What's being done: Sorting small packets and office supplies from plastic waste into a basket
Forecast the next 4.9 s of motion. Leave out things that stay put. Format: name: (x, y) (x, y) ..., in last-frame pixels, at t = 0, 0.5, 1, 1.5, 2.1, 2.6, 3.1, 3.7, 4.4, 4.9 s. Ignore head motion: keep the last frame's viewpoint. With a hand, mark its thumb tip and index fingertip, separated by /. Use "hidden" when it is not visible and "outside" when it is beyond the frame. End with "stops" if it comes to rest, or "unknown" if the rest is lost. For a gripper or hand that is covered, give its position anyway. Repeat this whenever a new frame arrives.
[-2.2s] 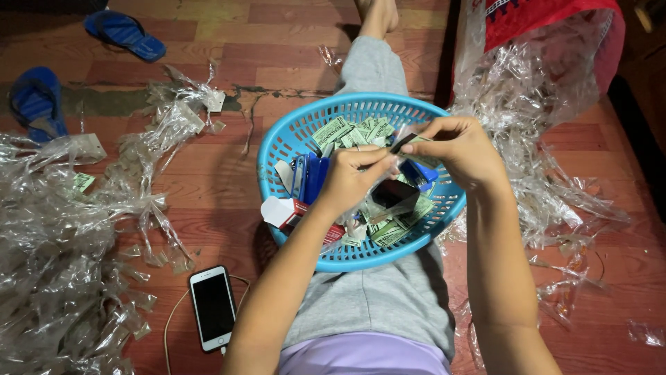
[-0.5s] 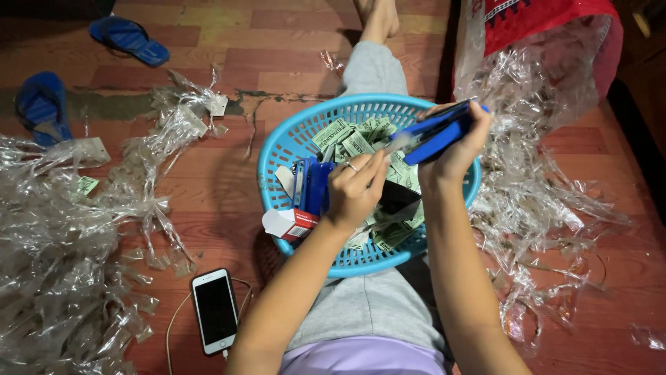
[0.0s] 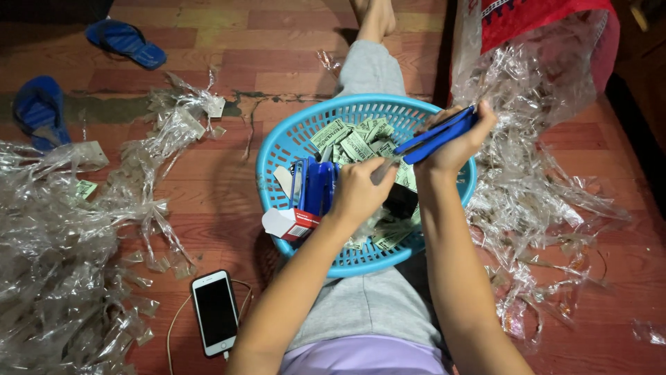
blue stapler: (439, 134) (411, 139) (416, 164) stops
black hole punch: (401, 202) (401, 202) (389, 189) (448, 122) (412, 144) (397, 152) (399, 164) stops
green label card with clear packets attached: (386, 167) (366, 114) (372, 113) (392, 137) (393, 143) (363, 133) (341, 126) (350, 134) stops
left hand: (401, 168)/(390, 162) (356, 136)/(359, 135) (353, 130)/(351, 119) (379, 148)/(386, 150) (383, 150)/(388, 147) (346, 134)/(354, 132) (342, 145)/(317, 115) (363, 222)/(365, 221) (384, 215)/(390, 206) (396, 201)/(401, 192)
right hand: (496, 101)/(447, 122) (391, 132)/(405, 132) (386, 202)/(391, 187) (441, 144)/(458, 97) (433, 122)/(426, 140) (410, 119)/(407, 133) (430, 139)/(433, 136) (492, 256)/(502, 246) (459, 208)/(468, 193) (547, 181)/(538, 177)

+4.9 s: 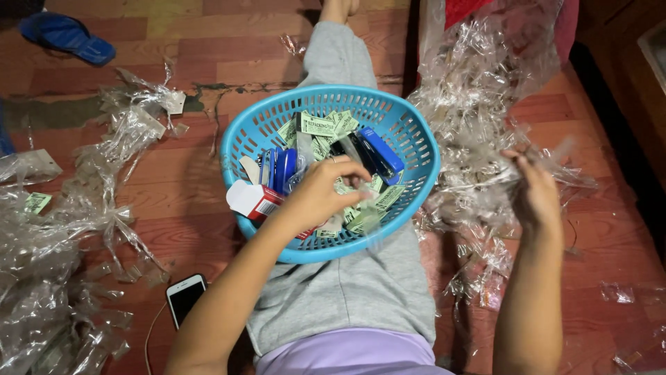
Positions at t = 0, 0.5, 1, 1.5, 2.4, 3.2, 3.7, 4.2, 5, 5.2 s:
bunch of small clear plastic packets: (529, 167) (436, 151) (379, 160) (353, 131) (352, 141) (348, 142) (350, 142) (375, 149) (362, 166) (363, 169)
left hand: (366, 193)/(370, 182) (360, 136)/(376, 144) (404, 185)/(391, 151) (366, 138)/(366, 153) (374, 155)/(375, 152) (357, 133)/(372, 137) (353, 134)/(366, 141) (378, 159)/(388, 163) (369, 154)/(378, 144) (376, 155)/(384, 146)
right hand: (518, 159)/(510, 155) (467, 150)/(461, 152) (377, 130)/(365, 123) (491, 67)/(481, 90) (383, 110)/(361, 112) (377, 130)/(388, 107) (387, 172)/(396, 160) (412, 117)/(420, 115) (376, 144)/(388, 143) (371, 145)/(385, 143)

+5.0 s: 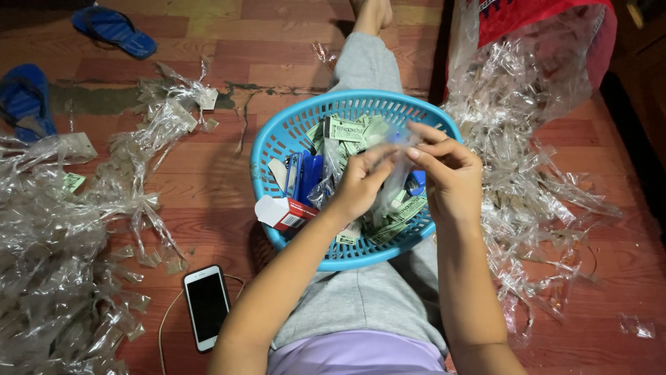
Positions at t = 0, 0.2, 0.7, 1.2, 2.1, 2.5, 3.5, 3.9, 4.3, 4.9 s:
blue stapler: (415, 179) (415, 179) (415, 179) (415, 179) (415, 179) (415, 179) (415, 179) (415, 179) (415, 179) (410, 147)
green label card with clear packets attached: (344, 129) (344, 129) (344, 129) (344, 129) (344, 131) (344, 132) (387, 133) (393, 125) (394, 129) (371, 119)
bunch of small clear plastic packets: (390, 172) (390, 176) (397, 183) (396, 199) (348, 155) (335, 174) (363, 192) (362, 189) (366, 188) (361, 177)
left hand: (397, 161)/(407, 153) (404, 163)/(413, 155) (394, 155)/(406, 153) (410, 180)/(417, 201) (337, 130)/(355, 137) (310, 121)/(320, 130) (375, 159)/(381, 161) (368, 144)/(379, 154) (392, 142)/(378, 162) (369, 131)/(361, 156)
right hand: (407, 152)/(419, 152) (401, 153)/(415, 152) (417, 143)/(435, 132) (412, 168)/(424, 165) (371, 103)/(376, 88) (345, 149)/(350, 121) (384, 140)/(403, 146) (391, 134)/(414, 114) (388, 133)/(417, 119) (404, 163)/(422, 155)

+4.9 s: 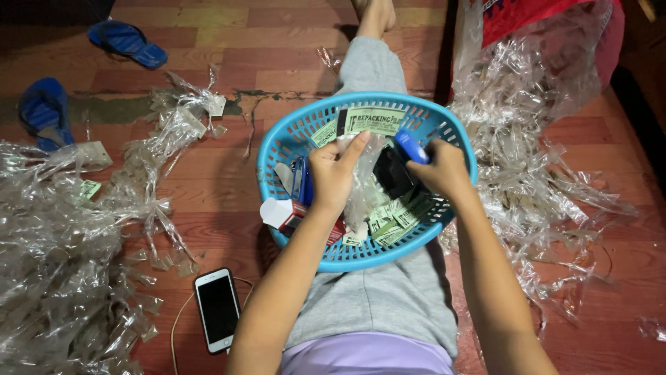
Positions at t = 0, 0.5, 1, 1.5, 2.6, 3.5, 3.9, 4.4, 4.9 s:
blue stapler: (413, 149) (478, 118) (449, 132) (443, 119) (411, 161) stops
green label card with clear packets attached: (371, 122) (386, 137) (396, 151) (392, 144) (363, 125) (358, 128) stops
bunch of small clear plastic packets: hidden hidden hidden hidden hidden (482, 227) (411, 191) (385, 151) (384, 159)
left hand: (370, 134)/(362, 159) (384, 148)/(381, 156) (397, 157)/(399, 161) (389, 165)/(382, 166) (359, 145)/(342, 114) (429, 216)/(435, 182) (433, 205)/(436, 200) (395, 166)/(411, 161) (401, 174)/(398, 171)
right hand: (408, 164)/(426, 156) (436, 119)/(462, 106) (487, 103)/(437, 117) (445, 92)/(431, 114) (475, 272)/(500, 257) (498, 237)/(482, 224) (445, 191)/(441, 168) (411, 189)/(404, 212) (468, 215)/(477, 208)

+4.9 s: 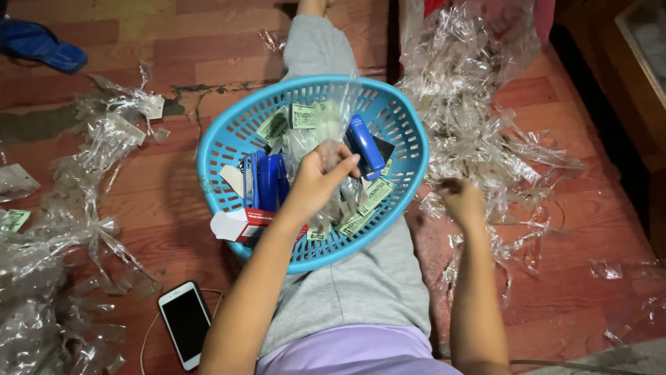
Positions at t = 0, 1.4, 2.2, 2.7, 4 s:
bunch of small clear plastic packets: (338, 146) (345, 156) (346, 166) (344, 149) (353, 176)
left hand: (357, 160)/(354, 157) (348, 145)/(359, 131) (356, 153)/(366, 170) (356, 153)/(367, 161) (332, 143)/(356, 147)
right hand: (432, 190)/(441, 181) (359, 201)/(372, 205) (350, 132)/(361, 125) (359, 112)/(379, 99) (358, 145)/(374, 120)

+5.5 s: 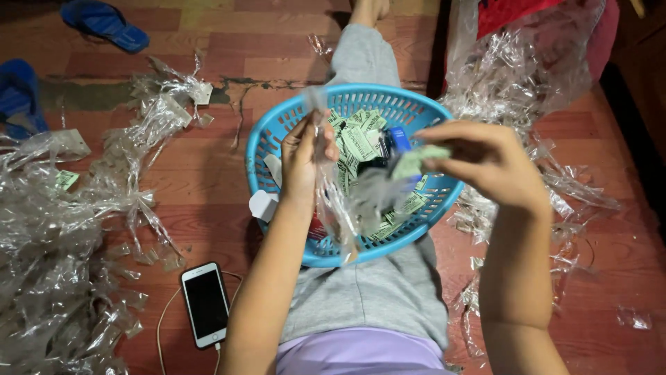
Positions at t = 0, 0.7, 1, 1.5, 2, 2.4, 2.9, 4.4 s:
blue stapler: (402, 148) (402, 148) (402, 148) (402, 148) (408, 153) (450, 119) (460, 130) (404, 150)
green label card with clear packets attached: (418, 160) (361, 158) (367, 141) (382, 130) (383, 134) (385, 141) (390, 153) hidden
bunch of small clear plastic packets: (328, 182) (357, 199) (350, 202) (366, 187) (369, 184) (366, 188) hidden hidden
left hand: (315, 123)/(328, 112) (362, 145)/(380, 136) (342, 148)/(364, 144) (402, 158)/(388, 160) (394, 147)/(384, 159) (387, 153)/(383, 150) (390, 155)/(393, 158) unknown
right hand: (423, 168)/(416, 142) (381, 152)/(403, 148) (388, 136)/(411, 136) (397, 128)/(431, 103) (401, 146)/(421, 149) (430, 134)/(455, 123) (486, 106)/(445, 115) (518, 173)/(527, 157)

